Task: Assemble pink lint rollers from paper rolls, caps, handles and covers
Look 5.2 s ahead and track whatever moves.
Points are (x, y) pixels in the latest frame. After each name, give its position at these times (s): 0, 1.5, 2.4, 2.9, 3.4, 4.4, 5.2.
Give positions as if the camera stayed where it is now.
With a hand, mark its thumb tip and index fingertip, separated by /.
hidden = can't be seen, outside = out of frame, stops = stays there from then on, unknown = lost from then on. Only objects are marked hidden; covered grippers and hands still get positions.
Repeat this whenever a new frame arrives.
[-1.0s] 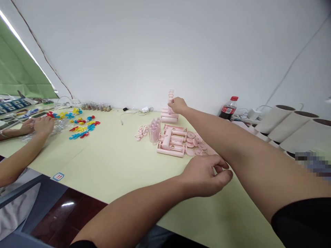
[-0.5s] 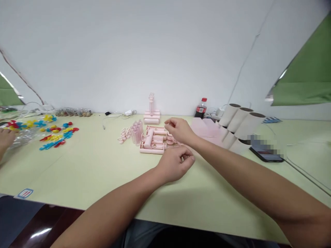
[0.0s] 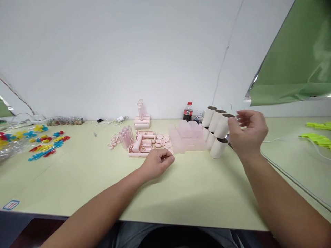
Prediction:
white paper roll: (223, 125) (225, 124) (186, 144) (184, 146) (181, 147) (177, 158) (176, 161)
round pink end cap: hidden hidden hidden hidden (165, 136) (168, 154) (167, 157)
left hand: (174, 158)/(172, 163) (175, 162)/(175, 165) (164, 159)/(162, 149) (162, 142)/(160, 140) (167, 136)/(164, 138) (178, 169)/(168, 153) (179, 174)/(166, 155)
right hand: (229, 119)/(234, 114) (217, 125)/(231, 121) (181, 148)/(184, 139) (180, 150)/(183, 142) (177, 152)/(179, 146) (172, 167)/(168, 155) (171, 171)/(168, 158)

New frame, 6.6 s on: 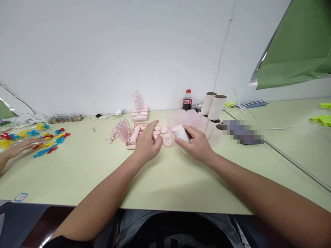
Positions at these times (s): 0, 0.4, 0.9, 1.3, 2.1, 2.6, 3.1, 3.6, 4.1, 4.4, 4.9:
round pink end cap: hidden hidden hidden hidden hidden hidden hidden (165, 134) (167, 136) (169, 137) (170, 142)
left hand: (160, 137)/(161, 122) (156, 140)/(157, 139) (161, 141)/(157, 142) (160, 141)/(157, 145) (160, 142)/(159, 146) (160, 143)/(159, 146) (161, 142)/(161, 146) (164, 135)/(167, 131) (169, 137)/(163, 138) (170, 139)/(165, 140) (174, 146)/(168, 143)
right hand: (175, 138)/(176, 130) (174, 140)/(174, 133) (174, 140)/(174, 133) (174, 141)/(173, 133) (174, 141)/(173, 133) (174, 141)/(173, 134) (174, 141)/(173, 133) (176, 139)/(175, 131) (176, 137)/(176, 133) (181, 132)/(178, 133) (180, 134)/(178, 134)

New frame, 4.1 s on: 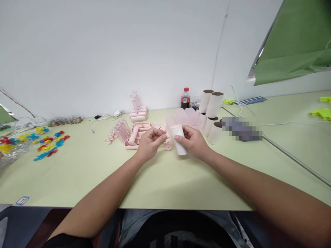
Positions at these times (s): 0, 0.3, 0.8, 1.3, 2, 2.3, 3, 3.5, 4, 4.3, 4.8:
white paper roll: (179, 140) (181, 140) (181, 140) (182, 138) (181, 129) (181, 129) (181, 129) (180, 130) (178, 130) (177, 128) (181, 132)
round pink end cap: (176, 126) (178, 124) (178, 125) (180, 123) hidden hidden hidden hidden hidden (191, 125) (192, 130)
round pink end cap: (165, 135) (168, 136) (169, 141) (166, 136) (167, 136) (166, 134) (166, 134) (165, 134) (164, 134) (161, 130) (167, 133)
left hand: (167, 136)/(162, 137) (168, 138)/(163, 140) (173, 146)/(167, 142) (169, 142)/(166, 131) (170, 140)/(166, 131) (170, 140)/(166, 130) (170, 140)/(166, 130) (169, 139)/(166, 130) (167, 137)/(165, 129) (164, 135)/(163, 126) (169, 140)/(168, 129)
right hand: (175, 136)/(174, 132) (179, 130)/(176, 132) (178, 132)/(176, 133) (179, 131)/(178, 130) (187, 124)/(195, 123) (186, 124)/(194, 124) (186, 125)/(194, 125) (185, 125)/(193, 126) (184, 124)/(189, 128) (190, 120)/(187, 125) (192, 128)/(178, 125)

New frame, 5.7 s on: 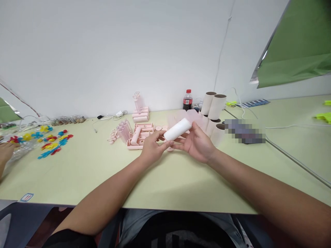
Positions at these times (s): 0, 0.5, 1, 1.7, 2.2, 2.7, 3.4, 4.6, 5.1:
white paper roll: (178, 130) (180, 133) (180, 132) (181, 135) (179, 138) (179, 140) (175, 150) (172, 156) (172, 155)
round pink end cap: (166, 137) (171, 141) (170, 140) (175, 146) hidden hidden hidden hidden hidden
pink roller frame: (136, 136) (138, 130) (138, 132) (170, 135) (171, 134) (171, 135) (170, 143) (166, 153) (165, 156)
left hand: (173, 142)/(169, 134) (143, 132)/(140, 133) (137, 136)/(135, 134) (169, 138)/(165, 128) (169, 138)/(164, 128) (171, 141)/(169, 128) (171, 144)/(174, 135) (173, 147)/(175, 140) (168, 135)/(173, 138)
right hand: (191, 122)/(179, 123) (190, 125)/(186, 126) (193, 122)/(183, 123) (189, 123)/(173, 127) (187, 124)/(169, 131) (184, 127)/(168, 136) (176, 136)/(167, 147) (172, 141)/(166, 152) (173, 137)/(165, 153)

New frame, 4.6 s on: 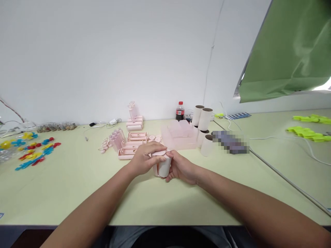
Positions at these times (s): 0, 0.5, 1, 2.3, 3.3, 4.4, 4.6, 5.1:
white paper roll: (164, 166) (164, 165) (164, 165) (163, 167) (170, 152) (165, 147) (165, 147) (174, 150)
pink roller frame: (158, 164) (158, 167) (157, 167) (158, 168) (164, 152) (159, 147) (159, 147) (167, 151)
left hand: (165, 158)/(168, 150) (161, 145)/(166, 148) (160, 145)/(166, 148) (161, 146)/(169, 150) (162, 145)/(163, 149) (161, 144)/(158, 146) (161, 144)/(159, 146) (157, 142)/(156, 144)
right hand: (165, 151)/(159, 162) (166, 147)/(157, 164) (165, 148)/(158, 165) (163, 149)/(158, 164) (170, 145)/(163, 143) (174, 143)/(175, 141) (171, 146)/(174, 140) (165, 154)/(167, 143)

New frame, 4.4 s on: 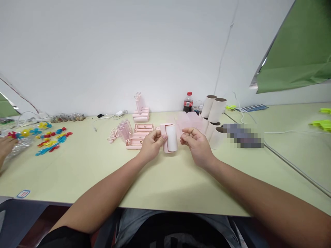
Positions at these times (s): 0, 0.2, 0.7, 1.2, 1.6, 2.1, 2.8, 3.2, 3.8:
white paper roll: (172, 138) (173, 138) (181, 142) (183, 140) (183, 140) (184, 139) (185, 139) (187, 139) (187, 141)
pink roller frame: (165, 138) (166, 138) (174, 142) (177, 139) (177, 139) (178, 138) (179, 137) (180, 137) (180, 141)
translucent pink handle: hidden hidden hidden hidden hidden (122, 126) (150, 130) (155, 131) (169, 144)
left hand: (168, 135)/(165, 137) (169, 135)/(166, 137) (164, 133)/(163, 135) (126, 134)/(118, 138) (126, 134)/(119, 138) (124, 126)/(120, 130) (155, 134)/(153, 131) (158, 138)/(157, 136) (170, 148)/(172, 143)
right hand: (182, 135)/(183, 132) (178, 138)/(181, 131) (172, 144)/(174, 134) (174, 142)/(177, 133) (174, 142)/(177, 132) (175, 141)/(178, 132) (176, 140)/(179, 131) (177, 140)/(180, 130) (181, 142)/(177, 135)

